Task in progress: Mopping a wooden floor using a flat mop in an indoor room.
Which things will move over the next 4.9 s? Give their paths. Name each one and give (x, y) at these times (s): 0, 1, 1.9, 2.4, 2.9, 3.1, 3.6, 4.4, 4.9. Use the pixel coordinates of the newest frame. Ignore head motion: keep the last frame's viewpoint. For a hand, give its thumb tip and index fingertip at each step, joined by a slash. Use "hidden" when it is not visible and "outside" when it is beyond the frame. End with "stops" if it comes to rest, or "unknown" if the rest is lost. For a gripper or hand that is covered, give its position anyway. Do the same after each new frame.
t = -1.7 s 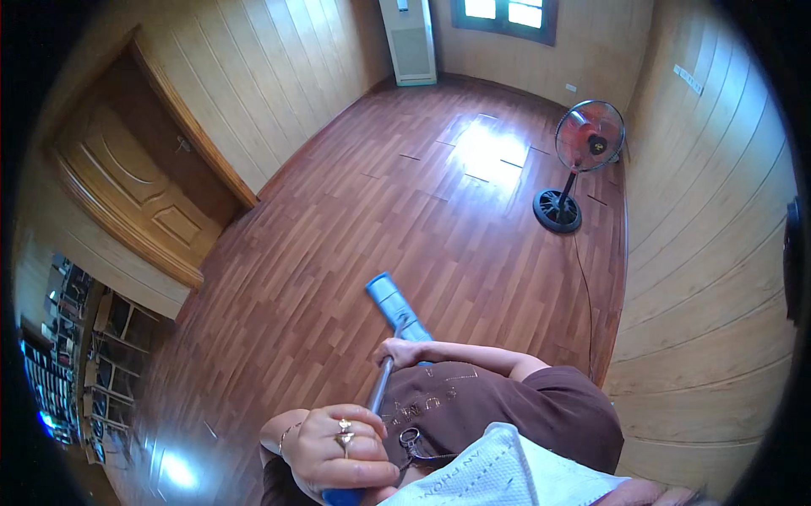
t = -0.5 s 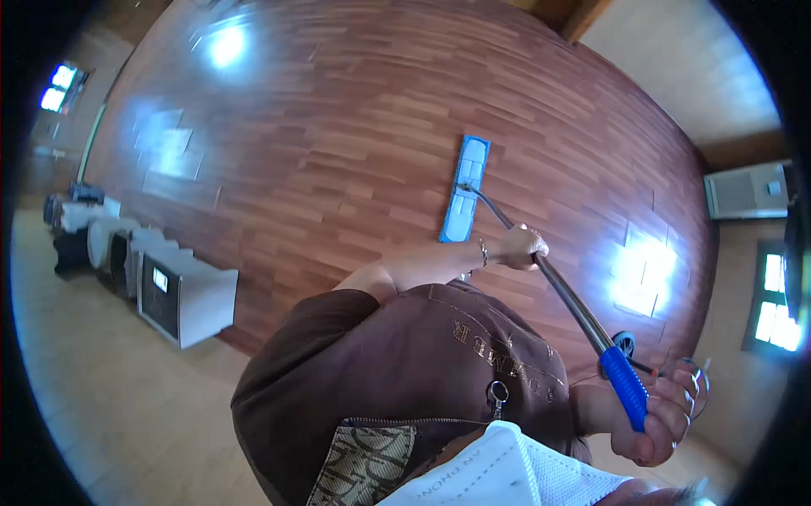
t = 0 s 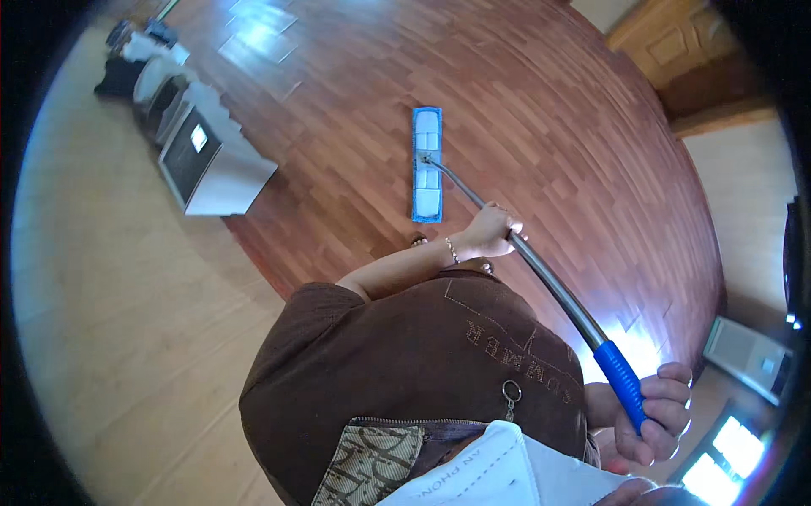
flat mop with blue head and metal pole: (522, 248) (396, 267) (563, 286) (588, 283) (549, 190) (514, 164) (424, 154) (493, 149) (577, 221)
left hand: (519, 242)/(506, 240) (385, 248)/(377, 256) (547, 269)/(544, 263) (564, 270)/(564, 266) (525, 177)/(524, 174) (495, 160)/(489, 158) (406, 155)/(402, 152) (482, 151)/(471, 147) (561, 234)/(555, 220)
right hand: (639, 467)/(648, 424) (513, 321)/(515, 317) (578, 440)/(591, 422) (599, 435)/(610, 418) (616, 291)/(617, 282) (594, 260)/(597, 248) (509, 207)/(513, 200) (568, 222)/(569, 211) (612, 325)/(610, 315)

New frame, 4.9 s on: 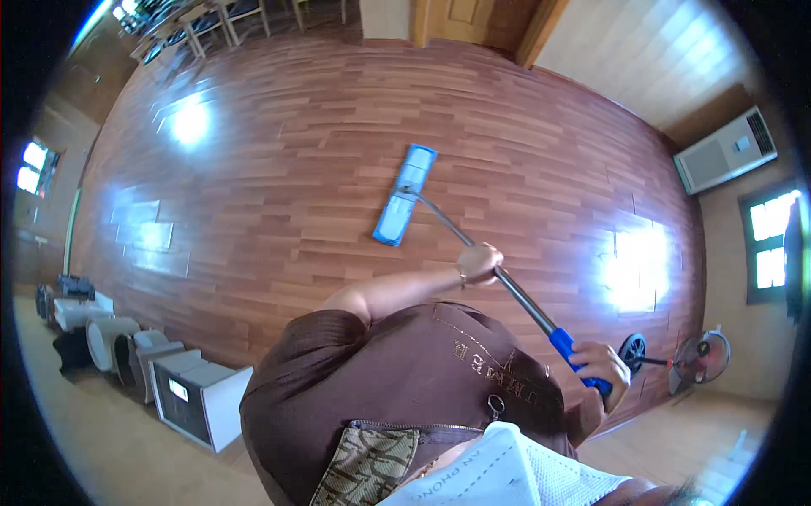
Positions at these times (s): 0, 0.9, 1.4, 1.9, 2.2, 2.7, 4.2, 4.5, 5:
flat mop with blue head and metal pole: (506, 280) (479, 230) (382, 190) (297, 265) (295, 291) (297, 257) (306, 201) (319, 174) (451, 172)
left hand: (502, 274)/(489, 268) (482, 233)/(472, 226) (388, 188)/(375, 192) (297, 265)/(295, 268) (299, 288)/(294, 298) (299, 256)/(296, 270) (236, 248)/(215, 228) (218, 220)/(204, 200) (362, 150)/(361, 132)
right hand: (584, 390)/(581, 369) (522, 348)/(532, 325) (451, 217)/(455, 200) (361, 255)/(349, 246) (352, 261)/(345, 256) (344, 219)/(337, 219) (332, 213)/(336, 206) (339, 195)/(343, 191) (451, 196)/(454, 196)

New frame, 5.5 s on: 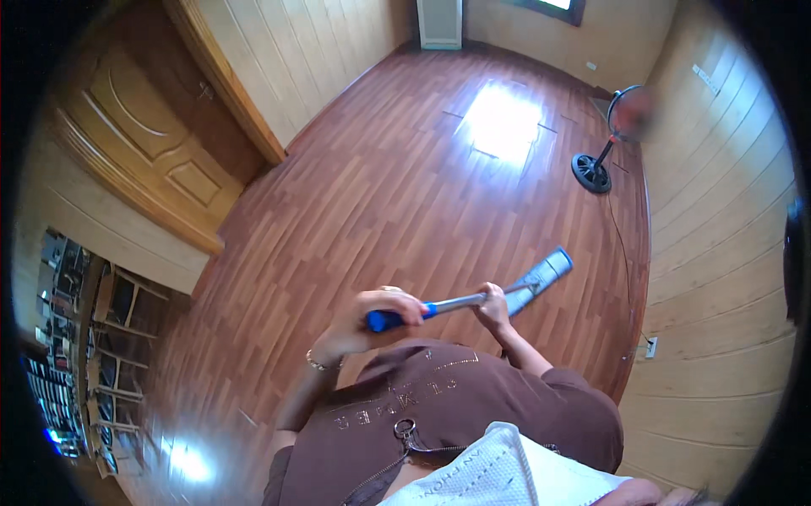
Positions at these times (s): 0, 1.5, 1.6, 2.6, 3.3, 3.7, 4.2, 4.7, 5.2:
flat mop with blue head and metal pole: (466, 301) (306, 406) (304, 411) (320, 263) (339, 255) (288, 288) (238, 326) (245, 306) (294, 263)
left hand: (414, 338)/(413, 329) (361, 453)/(334, 459) (361, 455)/(326, 461) (305, 310)/(290, 301) (292, 278)/(282, 283) (277, 309)/(266, 314) (282, 326)/(258, 331) (304, 309)/(267, 309) (323, 271)/(315, 281)
right hand: (470, 301)/(480, 295) (324, 412)/(323, 401) (322, 415)/(319, 407) (337, 265)/(340, 260) (369, 254)/(370, 251) (303, 291)/(298, 282) (280, 348)/(258, 346) (269, 293)/(263, 288) (285, 179)/(281, 175)

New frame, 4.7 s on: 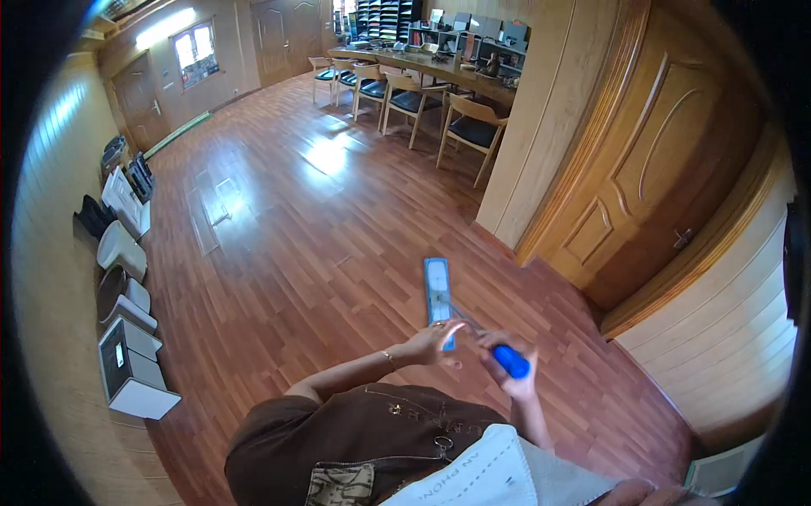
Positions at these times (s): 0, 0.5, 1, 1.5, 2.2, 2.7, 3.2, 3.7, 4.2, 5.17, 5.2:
flat mop with blue head and metal pole: (470, 324) (507, 385) (428, 356) (320, 366) (356, 353) (464, 348) (504, 372) (471, 301) (387, 266) (310, 328) (312, 327)
left hand: (459, 366)/(466, 323) (495, 390)/(487, 380) (424, 356)/(416, 353) (322, 369)/(317, 371) (363, 353)/(356, 355) (469, 361)/(459, 353) (500, 397)/(499, 389) (474, 318)/(469, 312) (393, 278)/(384, 275) (315, 338)/(305, 345) (317, 337)/(308, 344)
right hand: (480, 356)/(487, 349) (591, 449)/(599, 428) (504, 396)/(506, 383) (374, 370)/(367, 363) (414, 379)/(403, 364) (476, 434)/(488, 419) (496, 442)/(527, 425) (474, 332)/(483, 320) (406, 291)/(404, 282) (358, 307)/(361, 307) (362, 306)/(365, 306)

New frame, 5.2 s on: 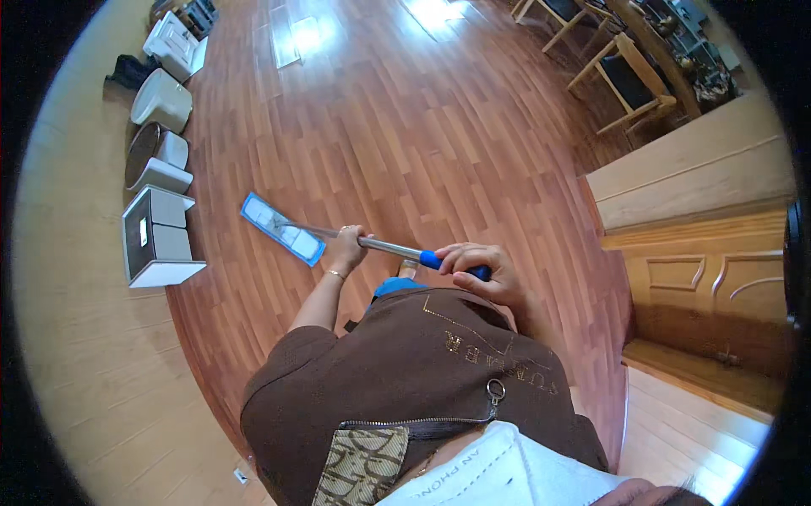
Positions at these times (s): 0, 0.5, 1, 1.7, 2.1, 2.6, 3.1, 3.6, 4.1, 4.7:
flat mop with blue head and metal pole: (376, 244) (470, 272) (544, 355) (510, 393) (432, 316) (326, 264) (331, 305) (391, 355) (356, 366) (318, 354)
left hand: (375, 236)/(361, 240) (468, 259)/(455, 257) (533, 348)/(526, 331) (499, 375)/(498, 368) (436, 291)/(427, 286) (335, 244)/(332, 242) (337, 283)/(329, 282) (407, 311)/(399, 304) (359, 369)/(365, 325) (264, 457)/(227, 455)
right hand: (453, 282)/(456, 280) (533, 388)/(539, 381) (511, 483)/(535, 471) outside (445, 459)/(458, 434) (346, 343)/(346, 336) (375, 372)/(371, 360) (410, 504)/(405, 492) (345, 407)/(332, 392) (338, 316)/(349, 307)

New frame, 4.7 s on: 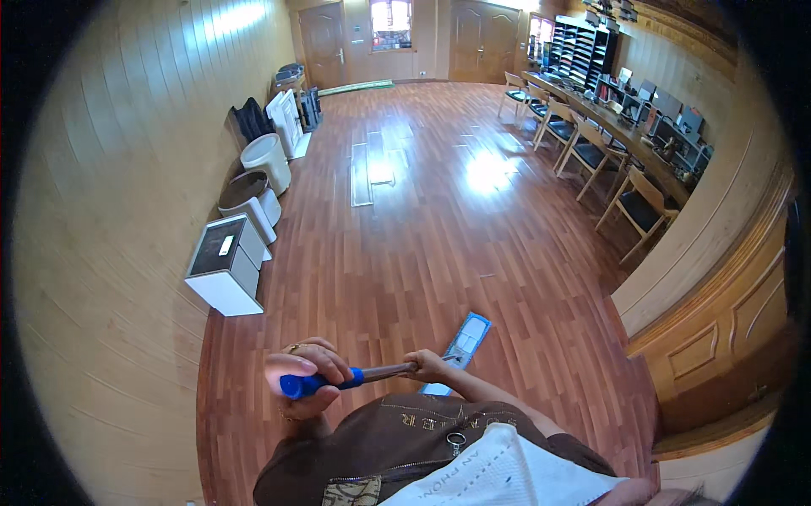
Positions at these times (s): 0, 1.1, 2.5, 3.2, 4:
flat mop with blue head and metal pole: (395, 369) (496, 378) outside (426, 474) (320, 350)
left hand: (341, 396)/(310, 366) (454, 348)/(456, 337) outside (364, 419)/(376, 421) (195, 351)/(203, 337)
right hand: (399, 375)/(411, 370) (498, 391)/(504, 393) outside (429, 473)/(434, 479) (346, 360)/(351, 356)

